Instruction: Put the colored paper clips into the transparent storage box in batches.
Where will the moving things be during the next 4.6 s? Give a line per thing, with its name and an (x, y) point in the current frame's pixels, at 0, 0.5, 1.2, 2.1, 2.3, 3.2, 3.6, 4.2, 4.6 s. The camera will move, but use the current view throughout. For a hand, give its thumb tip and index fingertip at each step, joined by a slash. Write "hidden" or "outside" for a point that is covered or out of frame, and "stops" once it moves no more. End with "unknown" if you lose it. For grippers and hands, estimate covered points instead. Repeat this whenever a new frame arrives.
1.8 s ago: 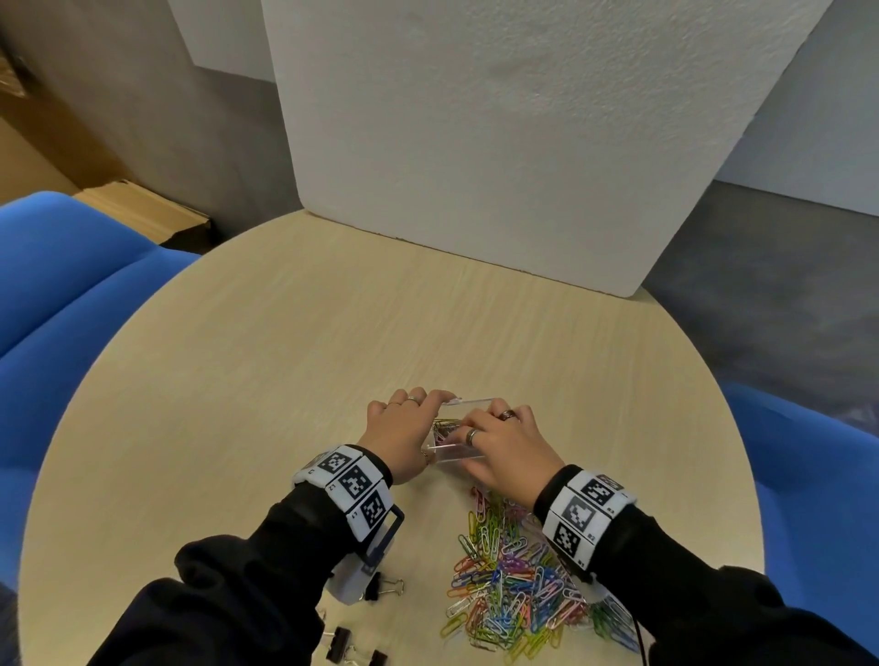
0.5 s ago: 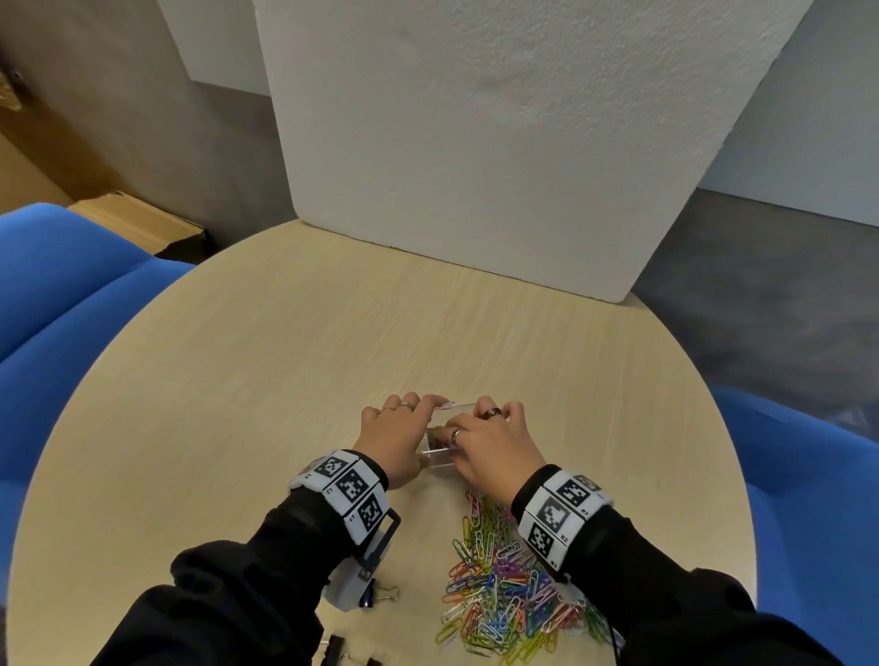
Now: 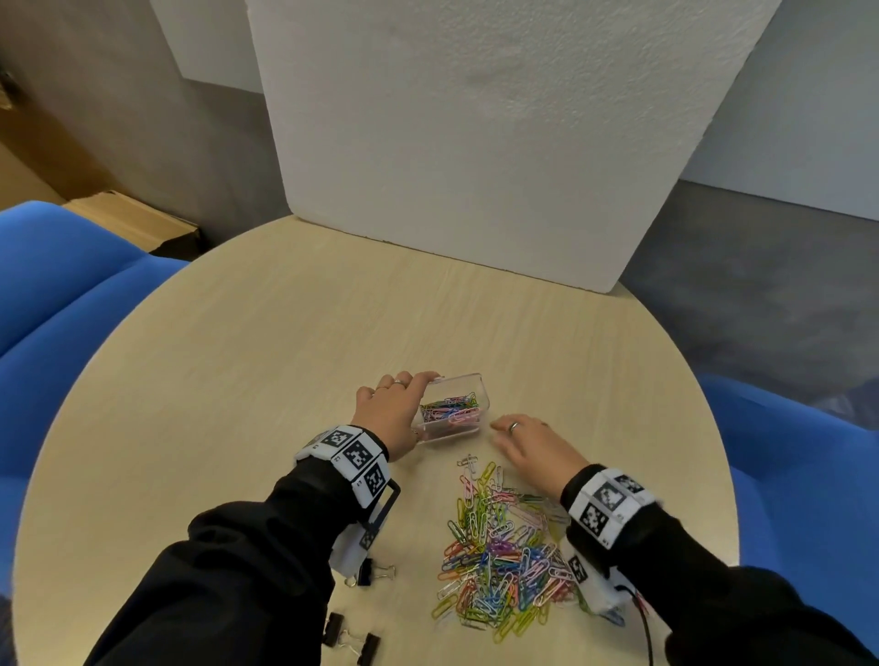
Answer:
transparent storage box: (434, 412) (425, 414) (425, 414) (435, 411) (433, 415) (432, 436) stops
bunch of colored paper clips: hidden hidden (533, 521) (500, 512) (499, 504) (451, 431) (442, 436) (449, 432) (449, 432)
left hand: (431, 424)/(437, 366) (479, 474)/(489, 444) (502, 476)/(519, 446) (446, 449)/(437, 369) (418, 435)/(433, 371) (417, 453)/(441, 391) (418, 454)/(440, 391) (423, 451)/(436, 382) (473, 610)/(467, 596)
right hand: (492, 435)/(488, 425) (561, 463)/(550, 459) (553, 485)/(536, 459) (484, 517)/(481, 495) (490, 503)/(485, 487) (445, 428)/(443, 421) (441, 453)/(442, 440) (490, 428)/(481, 406) (593, 537)/(644, 610)

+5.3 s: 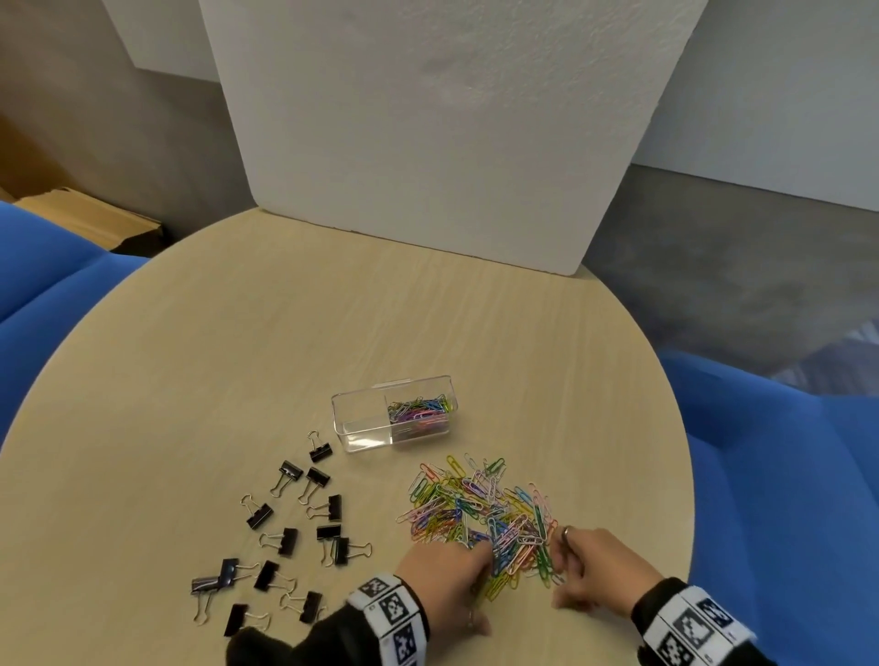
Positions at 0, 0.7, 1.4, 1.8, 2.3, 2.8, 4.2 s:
bunch of colored paper clips: hidden (502, 516) (503, 501) (502, 450) (417, 400) stops
left hand: (493, 622)/(480, 560) (473, 502)/(471, 459) (408, 438)/(395, 354) (394, 435)/(394, 374) stops
right hand: (555, 605)/(558, 576) (493, 508)/(516, 474) (488, 504)/(489, 486) (491, 456)/(493, 442) (426, 400)/(414, 388) (420, 426)/(437, 417) (406, 445)/(404, 434)

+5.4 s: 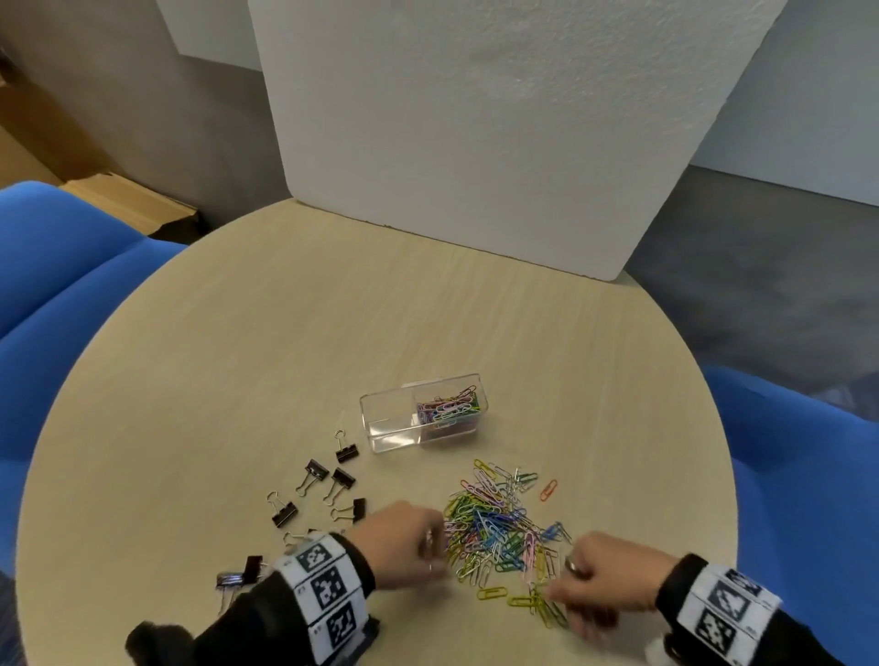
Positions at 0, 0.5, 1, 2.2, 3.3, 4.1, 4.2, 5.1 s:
transparent storage box: (423, 412) (423, 412) (423, 412) (423, 412) (431, 429) stops
bunch of colored paper clips: (489, 519) (510, 507) (509, 507) (498, 501) (464, 394) (445, 418) stops
left hand: (452, 558)/(452, 545) (492, 524)/(481, 507) (512, 614)/(485, 525) (452, 439)/(443, 353) (421, 438)/(431, 379) stops
right hand: (533, 595)/(580, 606) (558, 492)/(561, 513) (589, 530)/(610, 561) (476, 520)/(491, 464) (473, 400)/(466, 386) (453, 411)/(436, 391) (455, 402)/(442, 382) (444, 441)/(446, 431)

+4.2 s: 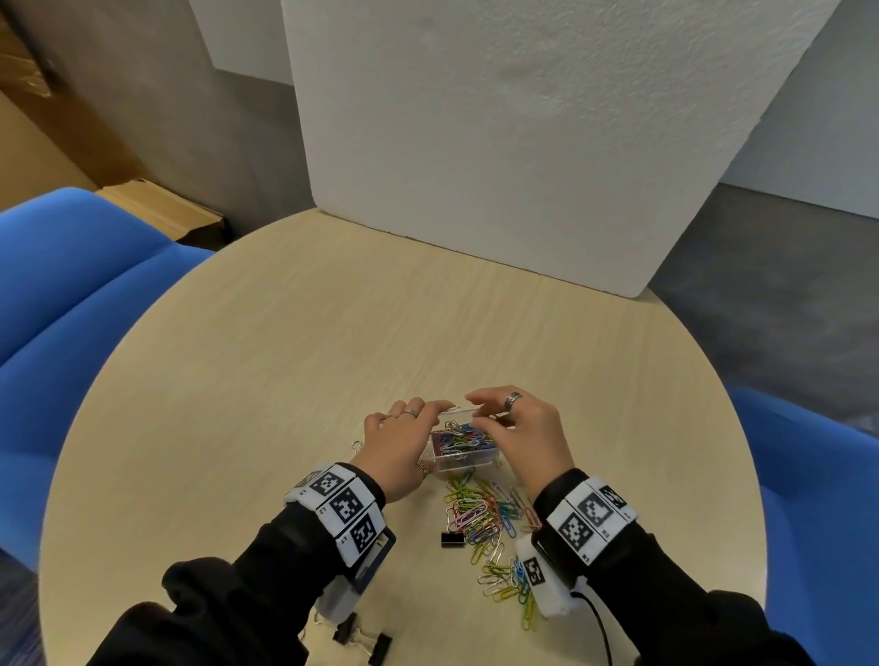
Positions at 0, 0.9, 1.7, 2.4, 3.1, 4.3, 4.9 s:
bunch of colored paper clips: hidden hidden hidden (491, 515) (491, 515) (508, 523) (510, 518)
black binder clip: (453, 540) (453, 540) (453, 540) (453, 540) (439, 549) hidden (423, 527)
left hand: (440, 454)/(452, 394) (441, 453)/(453, 393) (439, 453)/(453, 393) (468, 494)/(468, 459) (435, 543)/(445, 528) (483, 501)/(507, 458) (469, 448)/(448, 371)
right hand: (475, 418)/(462, 397) (462, 457)/(464, 446) (459, 448)/(460, 436) (522, 500)/(509, 490) (508, 573)/(492, 564) (515, 492)/(518, 457) (491, 524)/(505, 461)

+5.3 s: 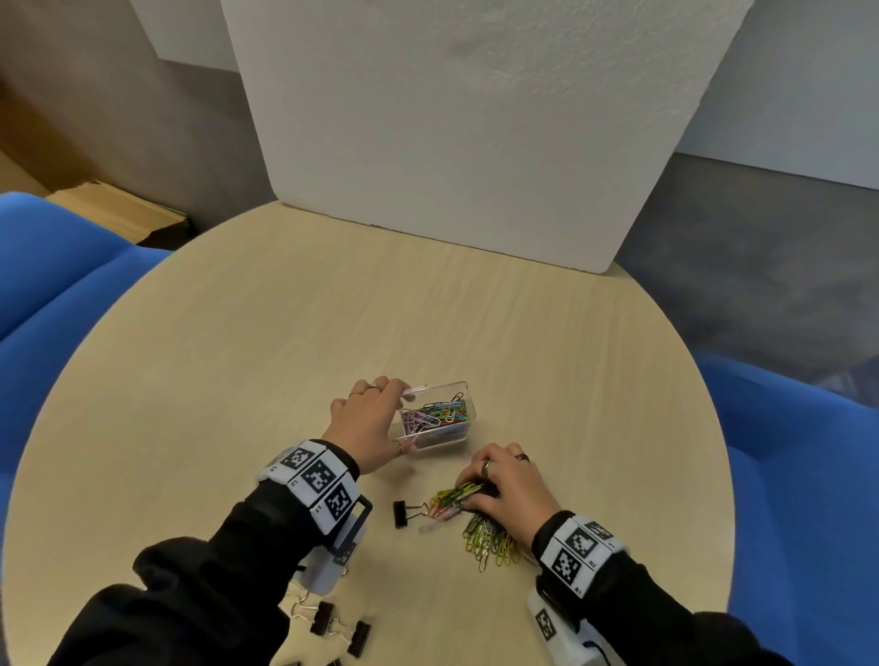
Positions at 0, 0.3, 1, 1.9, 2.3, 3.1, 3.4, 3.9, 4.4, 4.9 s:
bunch of colored paper clips: (463, 494) (473, 484) (426, 419) (428, 414) (428, 414) (428, 414) (428, 414) (428, 414) (428, 414) hidden
bunch of colored paper clips: (490, 541) (490, 541) (490, 541) (490, 541) (490, 541) (492, 531) (484, 516) (477, 518) (499, 477) (436, 411)
right hand: (456, 498)/(451, 480) (475, 481)/(466, 473) (444, 432)/(432, 405) (434, 442)/(422, 417) (451, 471)/(442, 460) (484, 517)/(480, 506) (489, 544)/(476, 531) (474, 531)/(456, 505) (486, 484)/(476, 480) (448, 414)/(429, 397)

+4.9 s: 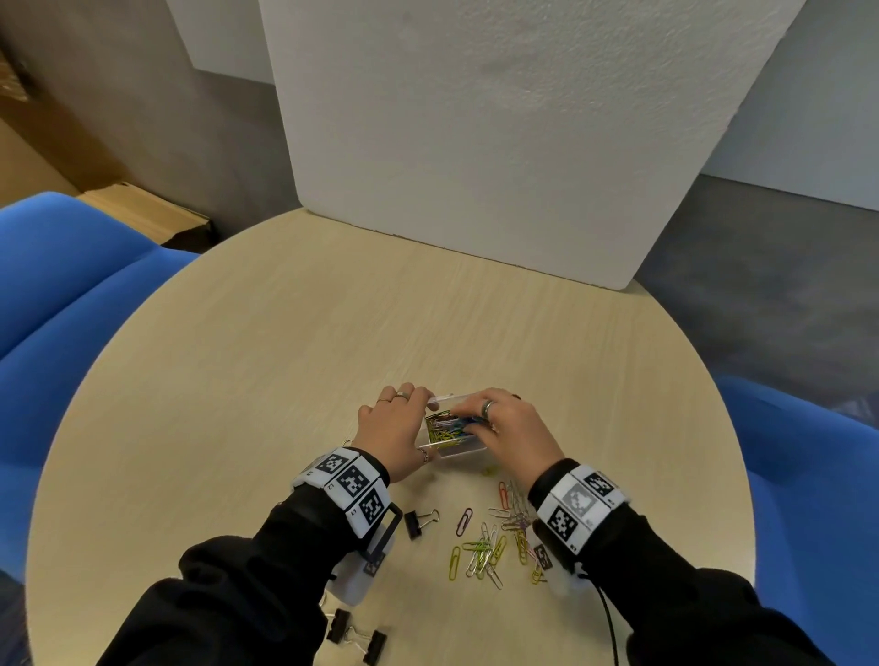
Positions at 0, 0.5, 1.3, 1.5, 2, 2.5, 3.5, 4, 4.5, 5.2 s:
bunch of colored paper clips: hidden hidden hidden hidden (526, 539) (523, 530) (509, 515) (517, 486) (445, 430) (449, 434)
left hand: (444, 447)/(433, 396) (444, 445)/(433, 394) (444, 445)/(433, 396) (444, 444)/(433, 395) (483, 535)/(480, 518) (495, 526)/(502, 495) (467, 428)/(447, 377) (443, 450)/(443, 391) stops
right hand: (469, 426)/(450, 408) (478, 434)/(469, 421) (475, 429)/(474, 412) (473, 436)/(468, 419) (551, 561)/(564, 560) (534, 524)/(549, 506) (497, 516)/(492, 492) (504, 484)/(494, 478) (454, 431)/(439, 419) (473, 449)/(459, 428)

